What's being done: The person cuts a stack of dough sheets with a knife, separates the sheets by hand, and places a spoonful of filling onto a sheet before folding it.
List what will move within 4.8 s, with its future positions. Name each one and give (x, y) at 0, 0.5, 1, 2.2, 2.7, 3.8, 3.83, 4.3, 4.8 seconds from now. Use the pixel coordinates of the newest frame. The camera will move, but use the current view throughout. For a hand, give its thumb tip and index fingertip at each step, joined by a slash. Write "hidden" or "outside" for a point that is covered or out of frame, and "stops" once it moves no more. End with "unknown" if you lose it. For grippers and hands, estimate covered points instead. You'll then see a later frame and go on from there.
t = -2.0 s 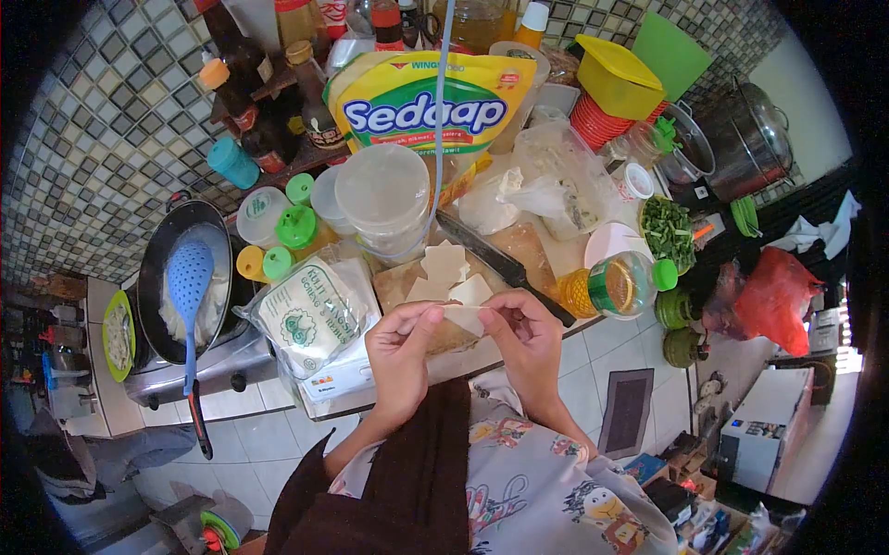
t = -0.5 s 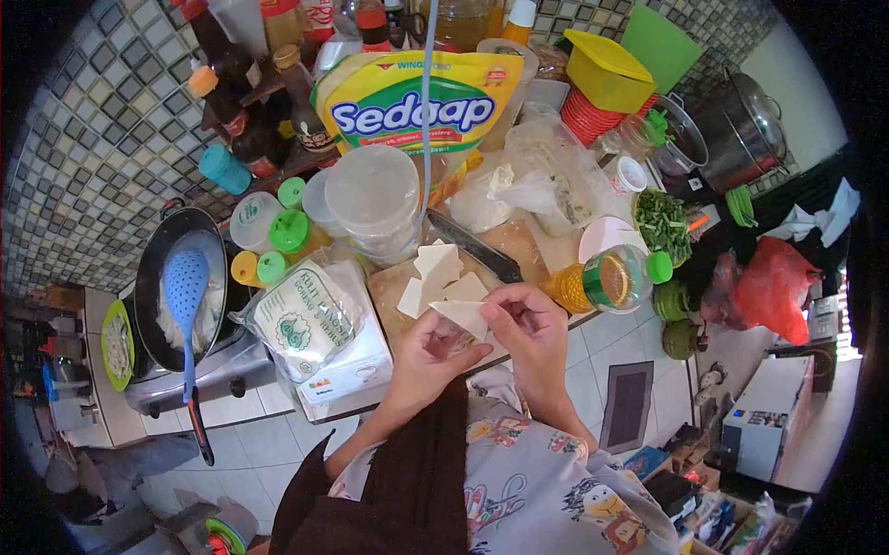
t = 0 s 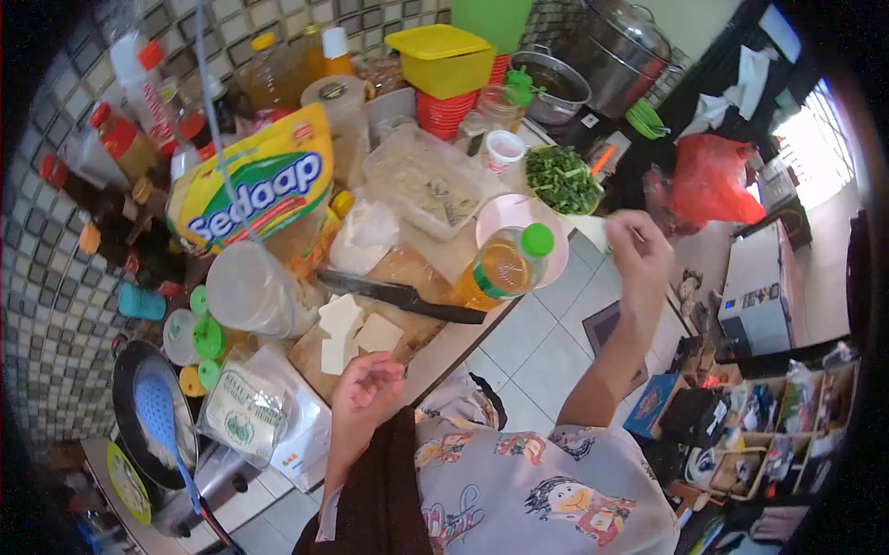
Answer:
folded triangular dumpling: (592, 230) (531, 206) (524, 202) stops
metal spoon: (440, 194) (440, 194) (440, 194) (440, 194) (440, 194) (444, 176) (444, 176) (442, 187) (432, 196)
left hand: (400, 388)/(387, 355) (395, 365)/(398, 349) (375, 353)/(382, 366) (354, 368)/(313, 336) (354, 365)/(318, 332) (355, 360)/(337, 348) (354, 359)/(335, 348) (347, 361)/(337, 357) (342, 360)/(328, 361)
right hand: (606, 228)/(607, 229) (540, 209)/(540, 206) (586, 182)/(580, 191) (453, 333)/(448, 320) (465, 227)/(452, 202) (456, 141)/(456, 132) (456, 141)/(455, 133) (455, 149)/(450, 149) (464, 151)/(456, 154)

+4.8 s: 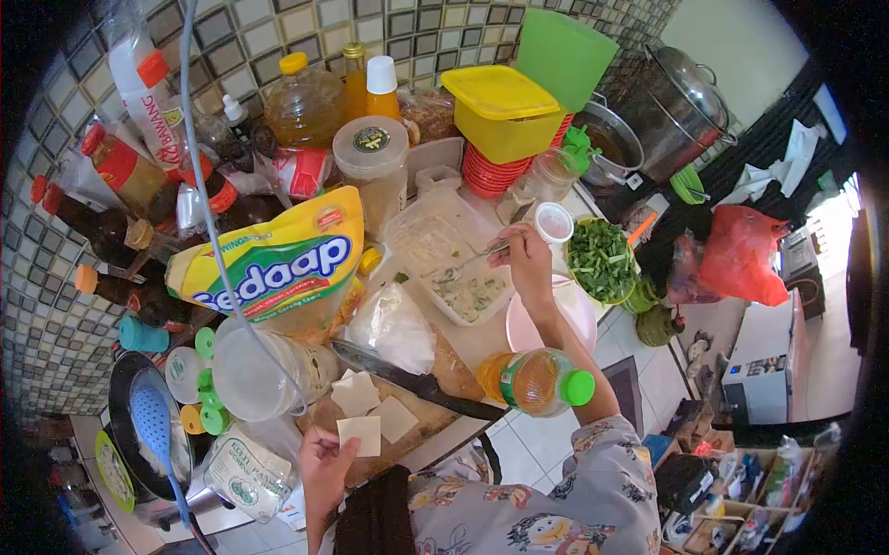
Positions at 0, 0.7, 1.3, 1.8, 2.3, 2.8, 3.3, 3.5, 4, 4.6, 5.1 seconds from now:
square dough sheet: (360, 436) (367, 437) (372, 431) (368, 433) (371, 432) (369, 431) (367, 433) (366, 436) (371, 437) (352, 501) (339, 507)
metal spoon: (467, 264) (469, 250) (443, 247) (436, 236) (450, 233) (433, 234) (431, 231) (431, 226) (509, 221) (423, 500) (419, 514)
left hand: (353, 443)/(339, 443) (346, 433)/(354, 423) (349, 426)/(357, 419) (345, 429)/(352, 420) (349, 428)/(354, 420) (349, 429)/(353, 421) (344, 429)/(352, 420) (343, 431)/(351, 422) (352, 445)/(357, 417) (342, 501)/(350, 460) (336, 509)/(341, 466)
right hand: (513, 233)/(503, 234) (522, 224)/(510, 225) (474, 233)/(465, 234) (483, 223)/(470, 224) (495, 219)/(483, 219) (466, 220)/(454, 219) (474, 207)/(460, 210) (484, 204)/(468, 206) (638, 226)/(599, 215) outside outside

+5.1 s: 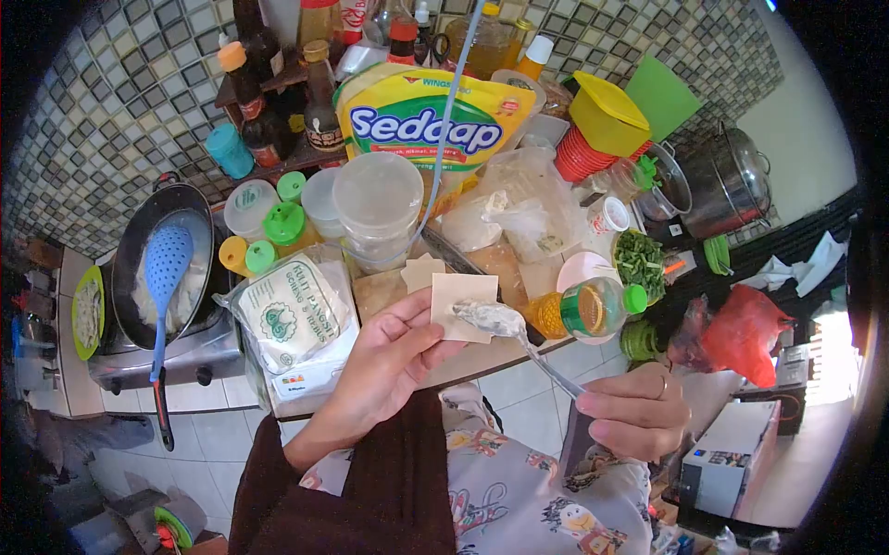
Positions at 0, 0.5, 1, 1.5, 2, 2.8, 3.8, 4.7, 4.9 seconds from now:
square dough sheet: (463, 307) (472, 313) (471, 311) (472, 313) (469, 311) (459, 307) (453, 335) (461, 332) (461, 330)
metal spoon: (525, 343) (548, 343) (548, 344) (538, 352) (539, 352) (614, 215) (568, 227) stops
left hand: (439, 325)/(453, 288) (448, 332)/(461, 293) (445, 331)/(458, 291) (448, 335)/(459, 292) (445, 330)/(454, 291) (425, 301)/(448, 285) (428, 316)/(446, 310) (463, 343)/(472, 322) (464, 337)/(472, 313)
right hand: (605, 423)/(599, 425) (622, 433)/(627, 431) (616, 428)/(619, 432) (613, 439)/(613, 443) (614, 437)/(615, 439) (674, 224)/(659, 215) (483, 348)/(486, 340) (479, 333)/(494, 321) (480, 338)/(492, 324)

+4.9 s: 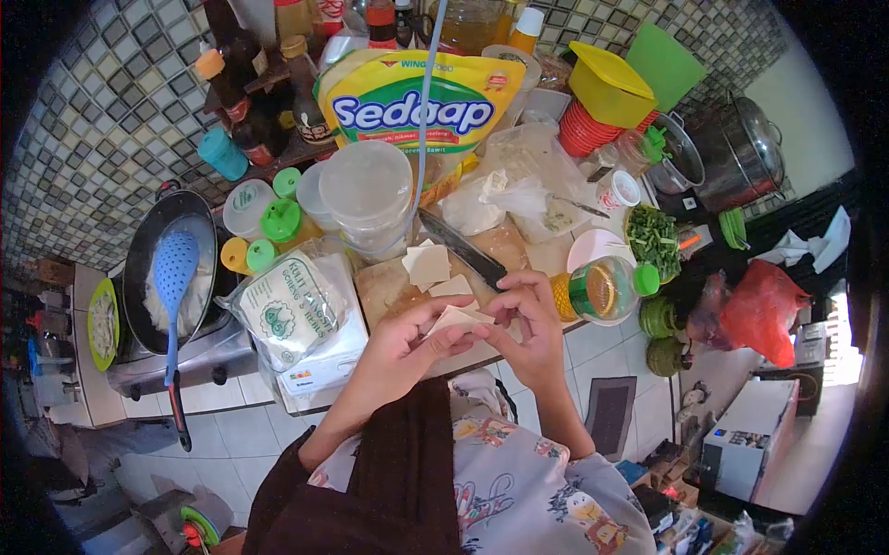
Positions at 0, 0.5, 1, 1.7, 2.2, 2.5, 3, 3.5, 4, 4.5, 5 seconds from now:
square dough sheet: (458, 321) (458, 315) (455, 319) (480, 325) (688, 291) (626, 252) (618, 246) hidden hidden hidden hidden
metal spoon: (574, 205) (574, 205) (574, 205) (574, 205) (574, 205) (574, 205) (574, 205) (574, 205) (574, 205) (570, 196) (577, 162)
left hand: (459, 329)/(469, 302) (456, 327)/(456, 297) (458, 331)/(457, 295) (450, 309)/(457, 290) (453, 304)/(464, 299) (460, 308)/(470, 304) (425, 300)/(438, 294) (451, 317)/(442, 286) (443, 305)/(434, 295) (427, 279)/(433, 279) (431, 281)/(441, 281)
right hand: (479, 327)/(492, 312) (480, 316)/(489, 309) (474, 327)/(484, 315) (496, 329)/(506, 324) (694, 301)/(691, 301) (630, 263)/(634, 264) (628, 255)/(635, 255) (682, 324)/(684, 323) (657, 322)/(659, 322) (603, 216)/(612, 224) (590, 159)/(587, 156)

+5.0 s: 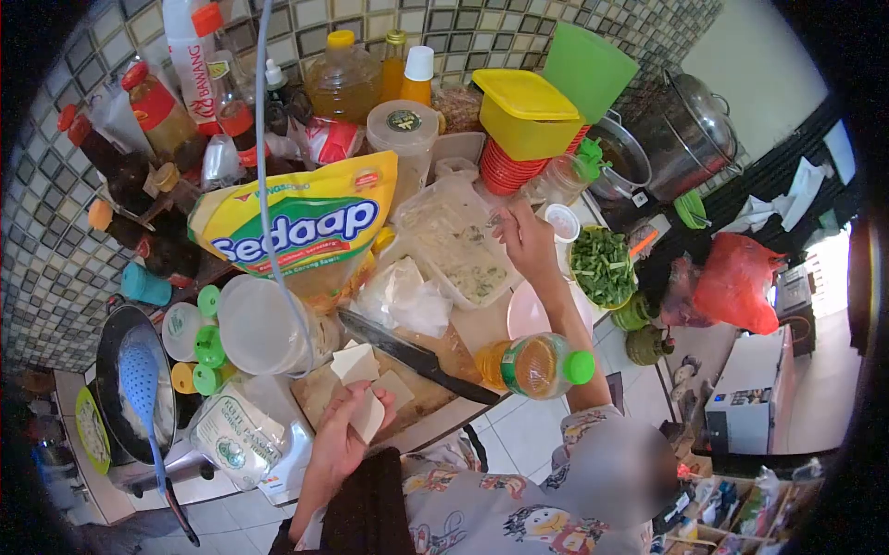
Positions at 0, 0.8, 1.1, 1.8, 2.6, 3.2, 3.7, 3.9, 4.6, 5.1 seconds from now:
square dough sheet: (367, 415) (390, 407) (390, 406) (386, 405) (397, 433) (392, 451) (389, 446) (388, 444) (385, 443) (382, 436)
metal spoon: (489, 229) (481, 245) (482, 253) (497, 244) (477, 433) (440, 509) (419, 531) (412, 526) (534, 386) (510, 274)
left hand: (354, 393)/(365, 388) (376, 394)/(398, 383) (374, 391)/(397, 385) (368, 399)/(390, 381) (392, 465)/(396, 394) (389, 483)/(390, 410) unknown
right hand: (506, 218)/(503, 215) (502, 215)/(505, 219) (505, 219)/(512, 224) (553, 221)/(552, 222) (653, 393)/(614, 391) (583, 542)/(565, 517) outside outside (692, 383)/(666, 370) (575, 253)/(559, 252)

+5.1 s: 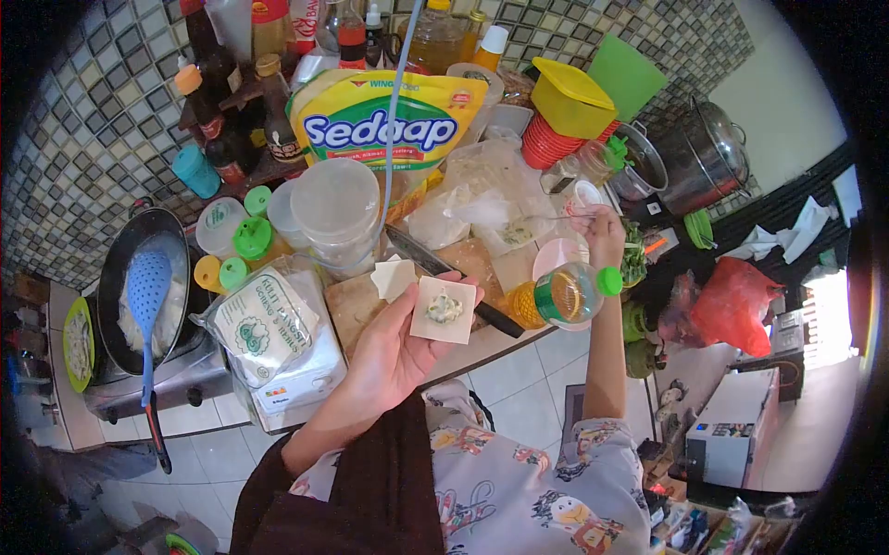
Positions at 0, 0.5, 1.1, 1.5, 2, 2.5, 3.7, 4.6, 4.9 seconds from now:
left hand: (412, 285)/(453, 277) (403, 278)/(438, 267) (412, 288)/(440, 283) (455, 346)/(454, 304) (452, 326)/(453, 311) (446, 320)/(451, 296) (455, 329)/(442, 286) (465, 336)/(446, 284) (470, 339)/(451, 284)
right hand: (604, 209)/(591, 207) (625, 288)/(634, 276) (471, 322)/(478, 310) (469, 322)/(481, 312) (456, 334)/(475, 313) (468, 322)/(479, 311) (477, 319)/(483, 308) (475, 315)/(477, 305) (482, 313)/(481, 301)

